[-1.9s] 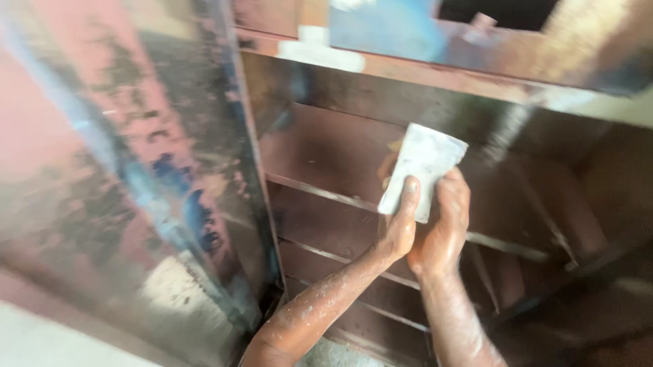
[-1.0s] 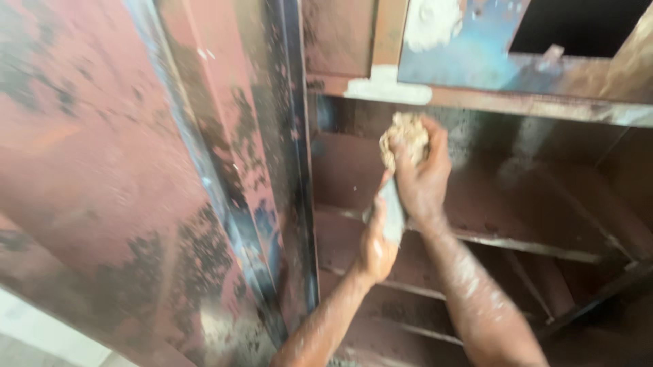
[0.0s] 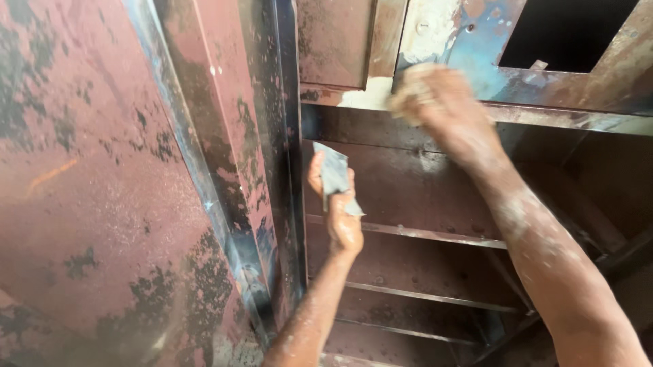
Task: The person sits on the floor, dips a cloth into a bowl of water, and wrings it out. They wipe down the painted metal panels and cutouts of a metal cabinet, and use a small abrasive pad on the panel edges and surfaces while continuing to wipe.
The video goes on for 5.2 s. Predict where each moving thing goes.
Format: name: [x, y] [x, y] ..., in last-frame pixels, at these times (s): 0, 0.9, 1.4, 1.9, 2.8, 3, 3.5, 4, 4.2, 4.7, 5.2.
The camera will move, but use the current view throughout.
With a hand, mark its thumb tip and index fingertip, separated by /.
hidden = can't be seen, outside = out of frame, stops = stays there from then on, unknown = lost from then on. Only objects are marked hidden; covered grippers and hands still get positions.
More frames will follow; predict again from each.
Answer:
grey abrasive sandpaper pad: [336, 178] [390, 182] [381, 173] [320, 174] [331, 90] [344, 100] [306, 92] [335, 96] [344, 100] [307, 88] [346, 99]
crumpled beige cloth: [418, 94] [609, 261] hidden hidden [494, 42] [481, 43] [410, 45] [459, 36] [472, 27] [464, 34] [365, 55]
left hand: [348, 194]/[322, 155] [368, 181]/[380, 154] [370, 177]/[364, 142] [330, 179]/[301, 148] [376, 100]/[341, 77] [374, 120]/[351, 86] [341, 129]/[330, 87] [346, 132]/[347, 93] [349, 130]/[345, 91] [337, 136]/[333, 93] [361, 133]/[352, 95]
right hand: [411, 99]/[408, 100] [607, 242]/[630, 217] unknown

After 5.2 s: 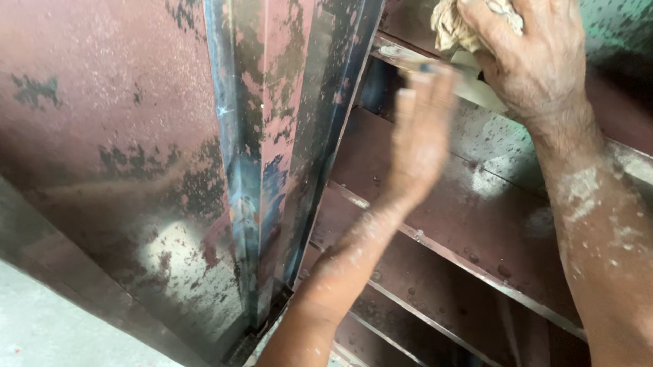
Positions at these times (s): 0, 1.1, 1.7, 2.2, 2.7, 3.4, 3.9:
grey abrasive sandpaper pad: [426, 73] [458, 84] [440, 79] [516, 108] [413, 64] [453, 75] [496, 83]
crumpled beige cloth: [471, 22] [627, 37] [640, 48] [642, 46] [649, 45] [652, 44] [632, 51]
left hand: [427, 119]/[436, 71] [494, 121]/[482, 76] [473, 130]/[468, 94] [475, 120]/[503, 86] [460, 108]/[459, 69] [474, 122]/[485, 79] [463, 117]/[500, 86]
right hand: [489, 52]/[477, 19] [610, 56]/outside [634, 65]/outside [635, 56]/[636, 45] [639, 63]/[649, 49] [652, 61]/[642, 43] [644, 62]/[624, 52]

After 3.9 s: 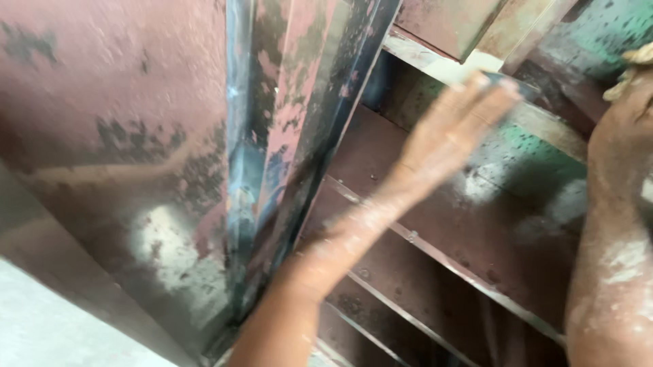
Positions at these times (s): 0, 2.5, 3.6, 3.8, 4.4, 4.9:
grey abrasive sandpaper pad: [500, 90] [494, 73] [429, 60] [415, 35] [421, 45] [432, 89]
crumpled beige cloth: [633, 69] hidden [608, 72] [604, 71] [606, 74] [546, 80]
left hand: [464, 122]/[504, 93] [534, 111]/[503, 47] [423, 88]/[450, 39] [411, 85]/[434, 38] [417, 94]/[444, 46] [430, 123]/[446, 83]

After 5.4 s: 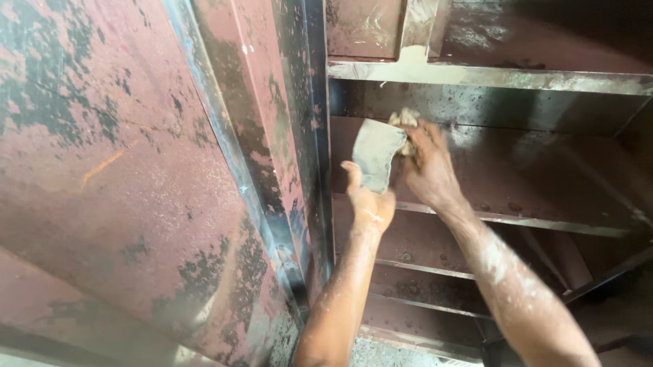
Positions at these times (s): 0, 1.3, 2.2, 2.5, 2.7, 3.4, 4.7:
grey abrasive sandpaper pad: [377, 153] [511, 50] [485, 58] [477, 62] [460, 67] [495, 58] hidden
crumpled beige cloth: [408, 131] [427, 7] [394, 37] [396, 35] [401, 32] [400, 33] [371, 19]
left hand: [344, 166]/[372, 148] [397, 27]/outside [381, 65]/[387, 8] [383, 64]/[386, 4] [384, 62]/[391, 4] [386, 71]/[399, 11] [384, 25]/outside
right hand: [409, 159]/[401, 127] [445, 95]/[497, 56] [456, 91]/[470, 45] [463, 88]/[474, 45] [468, 85]/[479, 38] [468, 89]/[482, 46] [372, 115]/[416, 70]

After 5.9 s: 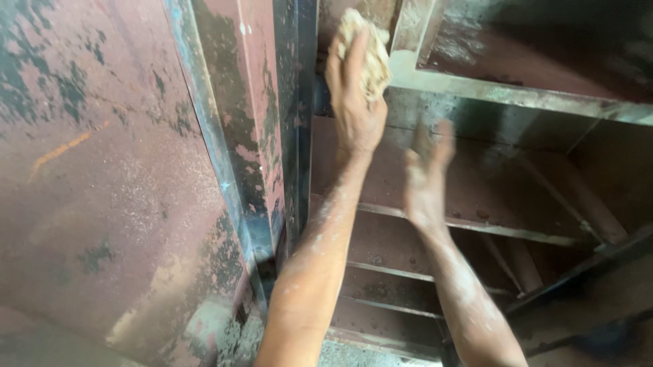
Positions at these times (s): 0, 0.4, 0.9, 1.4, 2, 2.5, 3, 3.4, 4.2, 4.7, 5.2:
grey abrasive sandpaper pad: [424, 148] [538, 153] [392, 104] [423, 98] [448, 99] [472, 100] [423, 60] outside [562, 100] outside outside
crumpled beige cloth: [364, 56] [481, 108] [344, 77] [342, 84] [341, 82] [354, 88] [342, 92] [352, 95] outside outside outside
left hand: [376, 80]/[367, 38] [467, 114]/[489, 100] [344, 90]/[325, 42] [343, 79]/[325, 49] [342, 73]/[323, 45] [356, 88]/[338, 60] [343, 83]/[323, 63] [361, 100]/[330, 72] outside outside [385, 20]/outside
right hand: [403, 154]/[444, 120] [501, 157]/[548, 149] [391, 118]/[413, 81] [394, 119]/[400, 79] [350, 127]/[361, 83] [423, 115]/[453, 79] [374, 77]/[413, 35] outside [540, 103]/[603, 76] outside outside

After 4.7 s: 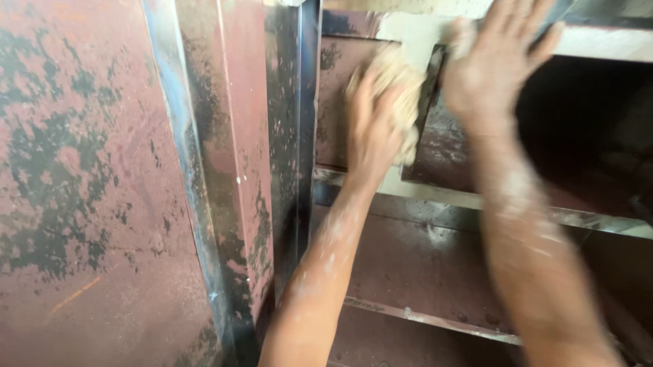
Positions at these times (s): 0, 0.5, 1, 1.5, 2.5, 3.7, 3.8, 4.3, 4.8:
grey abrasive sandpaper pad: [531, 15] [455, 43] [480, 33] [506, 24] outside [461, 21] [472, 15] outside [452, 0]
crumpled beige cloth: [393, 97] [368, 121] [374, 122] [348, 70] [378, 99] stops
left hand: [387, 112]/[402, 80] [378, 136]/[370, 108] [410, 158]/[375, 113] [380, 89]/[346, 66] [411, 115]/[373, 100] stops
right hand: [450, 42]/outside [410, 67]/[449, 13] [449, 52]/[504, 7] [475, 79]/[488, 19] [484, 52]/outside [489, 64]/[453, 8] [503, 63]/[474, 8] [512, 59]/[492, 11] [466, 70]/[422, 14]

